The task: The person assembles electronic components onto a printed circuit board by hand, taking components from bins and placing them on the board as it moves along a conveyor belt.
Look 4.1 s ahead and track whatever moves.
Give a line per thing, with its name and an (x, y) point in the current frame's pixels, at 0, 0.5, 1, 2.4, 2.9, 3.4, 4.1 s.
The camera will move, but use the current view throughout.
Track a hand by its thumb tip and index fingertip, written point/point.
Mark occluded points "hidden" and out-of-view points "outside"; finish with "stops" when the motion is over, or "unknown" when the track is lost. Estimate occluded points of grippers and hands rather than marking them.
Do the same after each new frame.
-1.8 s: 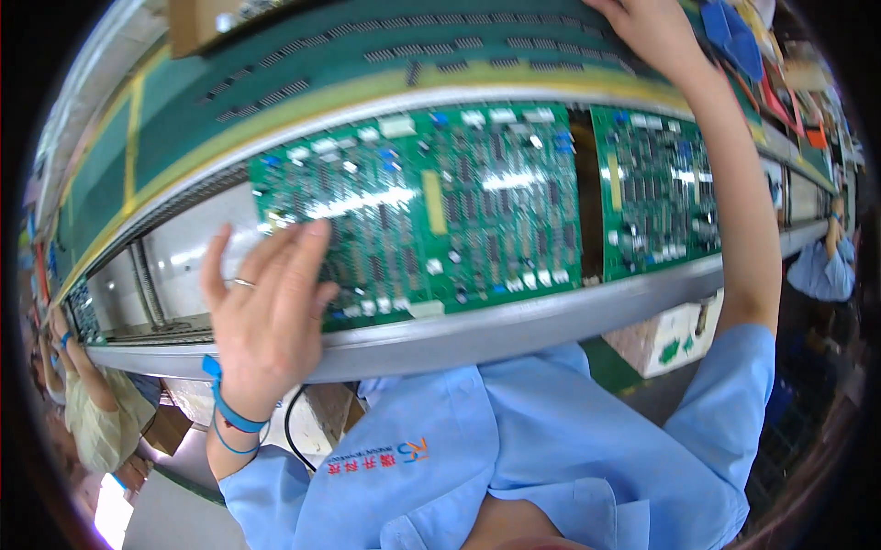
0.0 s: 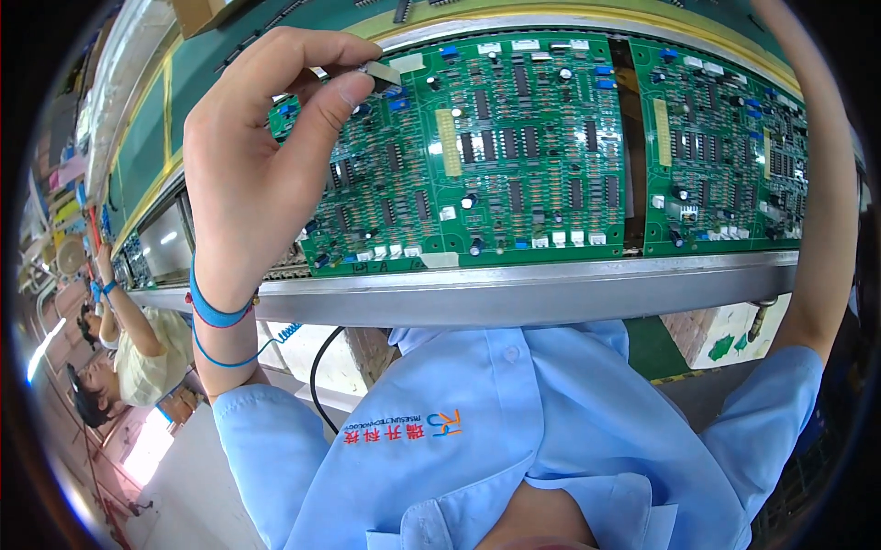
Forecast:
small metal heat sink component: (381, 74) (389, 109) (460, 213) (476, 219) stops
left hand: (355, 87)/(357, 60) (363, 121)/(363, 96) (426, 223)/(442, 202) outside unknown

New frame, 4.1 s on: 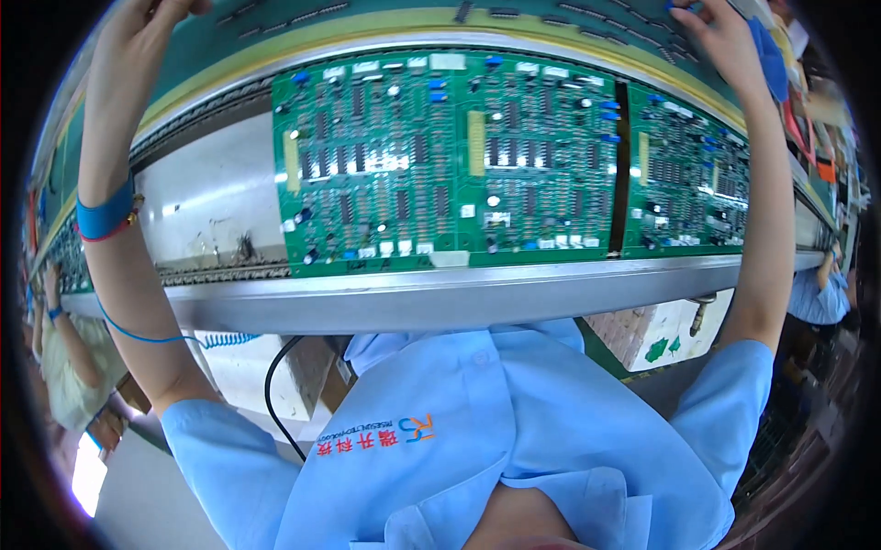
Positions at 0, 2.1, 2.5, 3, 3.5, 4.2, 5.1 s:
green circuit board panel: (450, 158) (450, 158) (450, 158) (450, 158) (450, 158) (484, 163) (530, 139)
blue trimmer potentiometer: (672, 7) (670, 55) (501, 119) (398, 144) (420, 136) (463, 132) (463, 132)
left hand: outside (283, 247)/(300, 224) (280, 263)/(293, 231) (244, 229)/(246, 192) (253, 217)/(253, 171) (272, 188)/(284, 117) (317, 158)/(351, 101)
right hand: (679, 16)/(684, 8) (640, 69)/(641, 48) (523, 122)/(507, 96) (422, 129)/(407, 113) (458, 127)/(418, 100) (443, 303)/(414, 273) (368, 202)/(371, 192)

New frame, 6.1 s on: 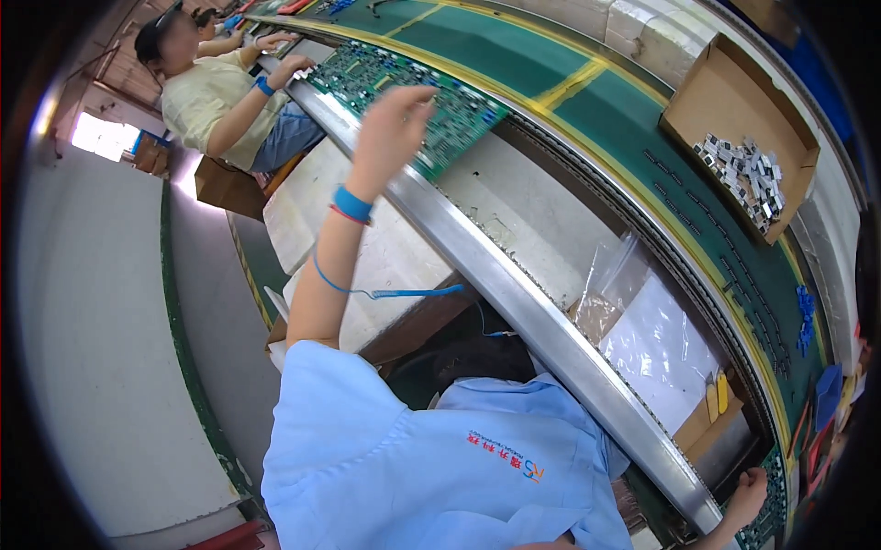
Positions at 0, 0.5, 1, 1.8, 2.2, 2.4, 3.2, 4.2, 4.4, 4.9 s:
green circuit board panel: (434, 117) (546, 212) (564, 224) (761, 415) stops
green circuit board panel: (351, 76) (420, 114) (423, 113) (589, 192) (610, 220) stops
black IC chip: hidden hidden hidden (801, 331) (797, 329) (800, 342) (750, 436) stops
left hand: (426, 109)/(432, 93) (403, 95)/(406, 79) (400, 107)/(414, 83) (529, 207)/(607, 196) (561, 237)/(639, 233) (567, 240)/(643, 240) (546, 209)/(575, 200) (545, 214)/(573, 211) stops
right hand: (746, 476)/(752, 473) (753, 480)/(756, 481) (767, 465)/(771, 464) (806, 345)/(811, 344) (799, 345)/(802, 351) (802, 358)/(804, 364) (743, 448)/(742, 456) (745, 446)/(750, 451) (746, 443)/(753, 447) (747, 446)/(748, 452)

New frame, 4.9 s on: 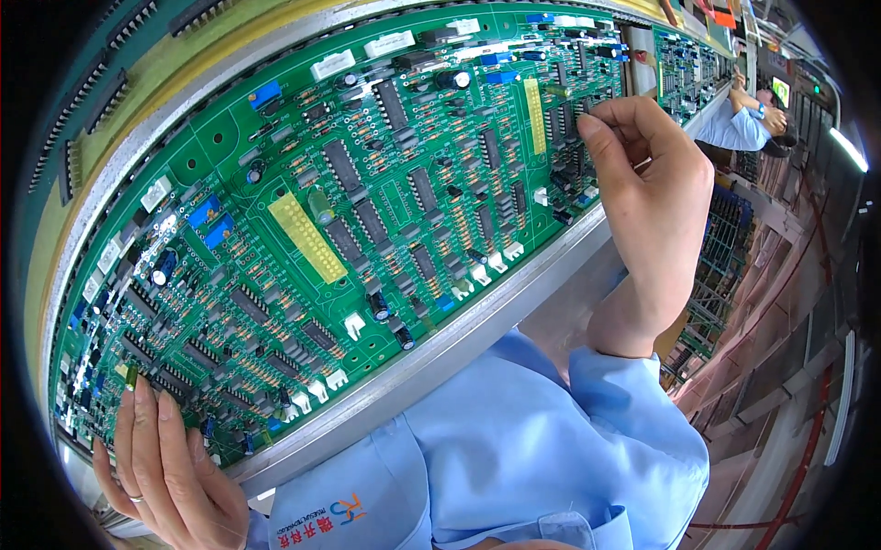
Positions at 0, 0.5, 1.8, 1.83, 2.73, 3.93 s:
green circuit board panel: (149, 357) (149, 357) (149, 357) (149, 357) (149, 357) (205, 307)
left hand: (175, 434)/(154, 388) (187, 430)/(167, 391) (185, 415)/(173, 390) (185, 416)/(173, 391) (189, 412)/(172, 384) (251, 382)/(241, 343)
right hand: (590, 124)/(599, 127) (596, 127)/(603, 127) (591, 130)/(602, 133) (591, 130)/(601, 133) (586, 128)/(594, 134) outside

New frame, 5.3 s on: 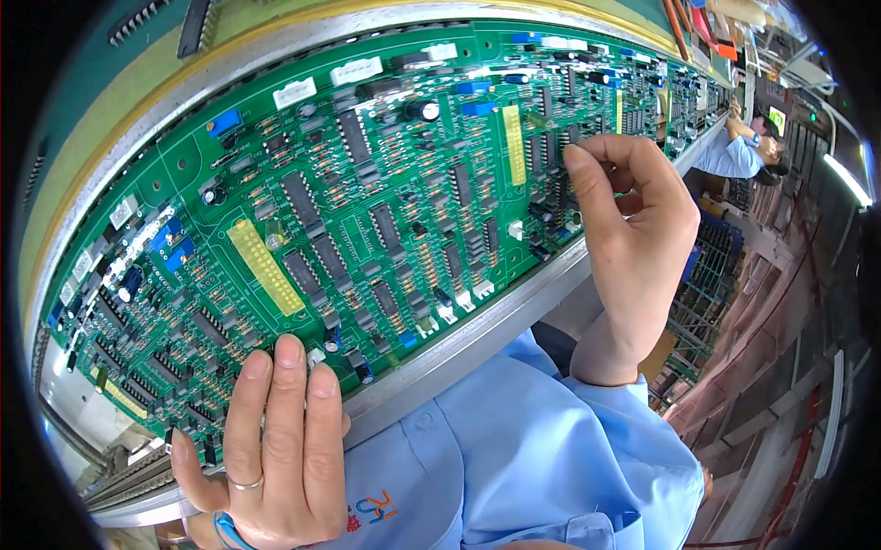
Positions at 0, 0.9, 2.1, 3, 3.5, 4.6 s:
green circuit board panel: (610, 121) (610, 121) (610, 121) (610, 121) (617, 117) (559, 95)
green circuit board panel: (241, 275) (241, 275) (241, 275) (241, 275) (241, 275) (260, 285)
left hand: (348, 422)/(299, 369) (344, 431)/(291, 385) (343, 429)/(295, 385) (345, 427)/(298, 383) (344, 426)/(297, 377) (316, 420)/(310, 399)
right hand: (572, 157)/(583, 158) (569, 161)/(581, 159) (570, 159)/(584, 160) (568, 156)/(577, 157) (578, 154)/(589, 161) (649, 139)/(668, 110)

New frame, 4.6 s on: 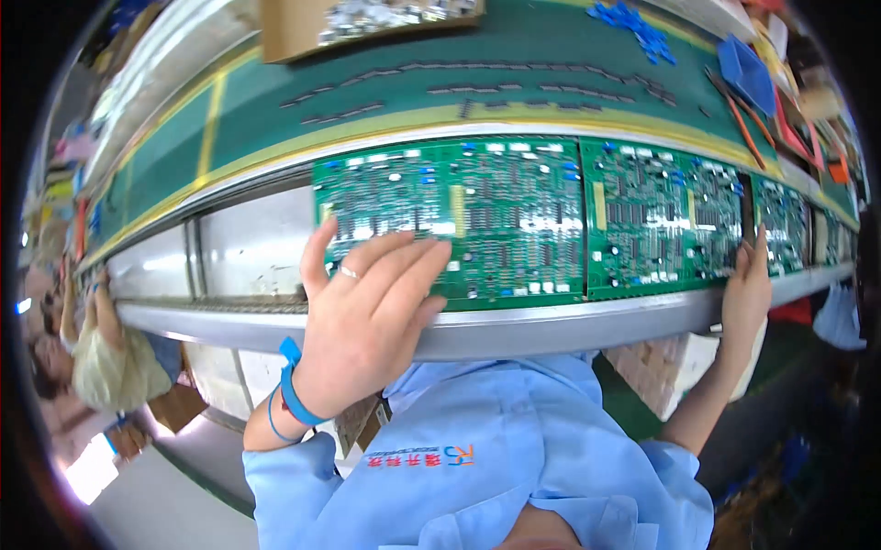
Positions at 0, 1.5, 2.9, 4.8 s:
green circuit board panel: (780, 227) (838, 227) hidden hidden
green circuit board panel: (681, 220) (787, 222) stops
green circuit board panel: (443, 224) (557, 205) stops
small metal heat sink component: hidden outside (589, 128) (597, 250)
left hand: (424, 302)/(442, 252) outside (582, 145)/(579, 117) (583, 248)/(592, 240)
right hand: (743, 252)/(759, 222) (674, 65)/(680, 61) (670, 191)/(674, 182) unknown

